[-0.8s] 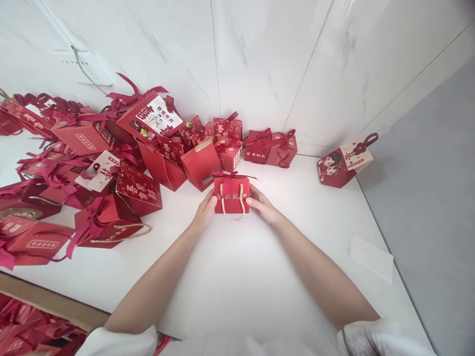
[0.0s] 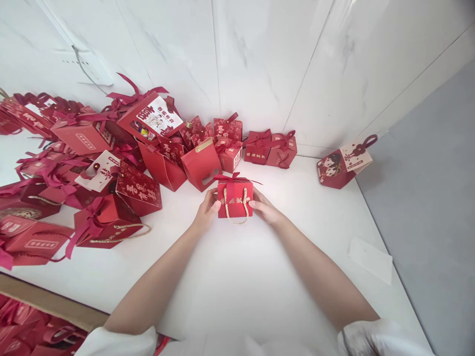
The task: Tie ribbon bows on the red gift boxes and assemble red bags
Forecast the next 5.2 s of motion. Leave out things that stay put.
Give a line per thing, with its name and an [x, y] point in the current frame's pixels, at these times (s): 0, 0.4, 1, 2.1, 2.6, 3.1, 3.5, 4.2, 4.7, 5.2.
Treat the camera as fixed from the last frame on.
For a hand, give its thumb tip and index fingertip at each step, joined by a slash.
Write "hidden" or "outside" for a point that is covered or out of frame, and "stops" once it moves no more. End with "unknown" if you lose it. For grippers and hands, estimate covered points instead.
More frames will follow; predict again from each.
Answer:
red gift box with gold emblem and gold rope handles: [235, 198] [235, 200] [235, 200] [249, 190] [247, 190] [244, 185] [236, 184] [230, 199] [232, 194] [231, 192]
left hand: [219, 200]/[223, 189] [220, 203]/[222, 191] [220, 203]/[222, 196] [240, 224]/[231, 194] [230, 212]/[238, 197] [227, 208]/[238, 195] [227, 203]/[226, 187] [221, 199]/[222, 189] [214, 196]/[224, 191] [212, 192]/[231, 208]
right hand: [248, 202]/[237, 186] [248, 204]/[236, 186] [248, 203]/[236, 188] [263, 183]/[247, 184] [263, 182]/[246, 182] [264, 180]/[248, 180] [259, 184]/[252, 173] [247, 199]/[243, 183] [249, 191]/[240, 190] [255, 210]/[239, 180]

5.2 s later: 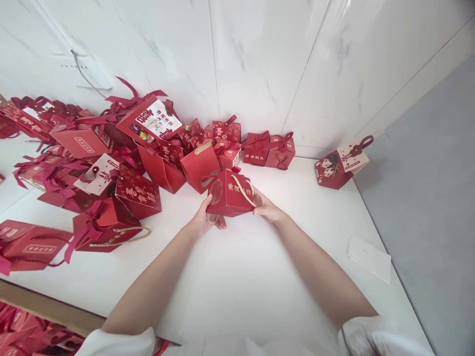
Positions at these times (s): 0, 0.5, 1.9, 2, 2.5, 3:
red gift box with gold emblem and gold rope handles: [231, 194] [231, 196] [218, 227] [218, 227] [223, 231] [219, 238]
right hand: [254, 211]/[238, 182] [254, 202]/[240, 183] [256, 190]/[250, 192] [256, 190]/[250, 192] [254, 195]/[251, 195] [252, 196]/[250, 195]

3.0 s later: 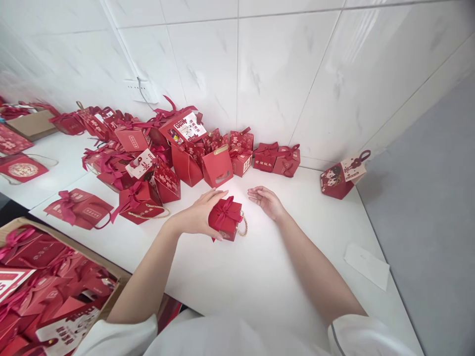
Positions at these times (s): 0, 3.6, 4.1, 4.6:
right hand: [257, 191]/[256, 191] [258, 202]/[258, 200] [254, 199]/[253, 199] [249, 194]/[248, 192]

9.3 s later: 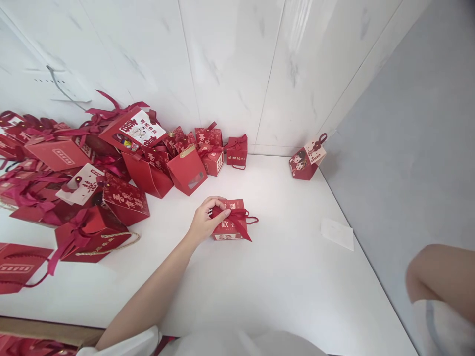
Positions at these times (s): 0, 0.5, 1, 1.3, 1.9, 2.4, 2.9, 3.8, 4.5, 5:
red gift box with bow and dark red cord handles: [229, 220] [230, 219] [229, 220] [227, 219] [227, 219] [233, 230] [234, 229] [216, 217] stops
left hand: [229, 210]/[225, 213] [220, 205]/[222, 204] [218, 203]/[215, 209] [227, 207]/[219, 198] [232, 212]/[225, 204] [238, 226]/[234, 215] [226, 212]/[226, 212] [207, 195]/[203, 202] [223, 212]/[218, 203] [222, 210]/[217, 202]

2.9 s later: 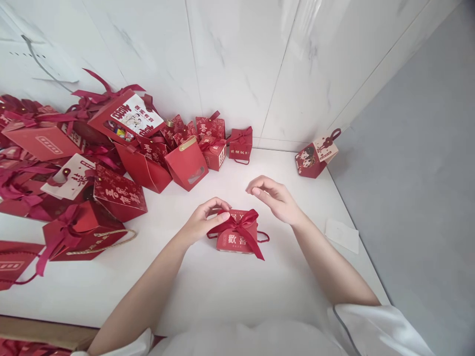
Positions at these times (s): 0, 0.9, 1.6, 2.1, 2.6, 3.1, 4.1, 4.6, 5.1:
red gift box with bow and dark red cord handles: [237, 231] [218, 218] [219, 218] [218, 218] [220, 220] [222, 224] [220, 218] stops
left hand: [229, 214]/[229, 213] [208, 194]/[204, 201] [225, 212]/[219, 201] [224, 211]/[219, 201] [226, 215]/[222, 204] [230, 221]/[225, 211] [210, 197]/[203, 209] [208, 195]/[199, 207] [222, 207]/[218, 196]
right hand: [255, 190]/[250, 195] [243, 230]/[235, 240] [244, 237]/[243, 250] [243, 223]/[233, 208] [231, 223]/[229, 209] [228, 222]/[225, 199] [234, 223]/[228, 205] [238, 226]/[237, 220] [232, 225]/[232, 217]

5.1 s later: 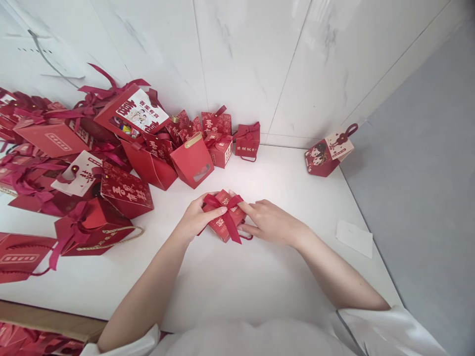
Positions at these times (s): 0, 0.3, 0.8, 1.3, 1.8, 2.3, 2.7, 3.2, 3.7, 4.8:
red gift box with bow and dark red cord handles: [226, 216] [227, 218] [226, 218] [228, 220] [231, 217] [232, 219] [232, 219] [235, 227] [232, 222] [228, 211]
left hand: [228, 207]/[224, 194] [229, 210]/[226, 197] [229, 209]/[225, 195] [231, 213]/[229, 200] [232, 207]/[226, 195] [223, 196]/[221, 202] [230, 203]/[228, 196] [236, 221]/[237, 203] [234, 213]/[231, 198] [213, 216]/[204, 231]
right hand: [238, 225]/[238, 217] [235, 220]/[230, 205] [244, 235]/[233, 217] [242, 220]/[237, 200] [250, 199]/[250, 198] [241, 197]/[247, 205] [248, 210]/[247, 208] [244, 205]/[242, 207] [246, 211]/[240, 204] [227, 235]/[224, 199]

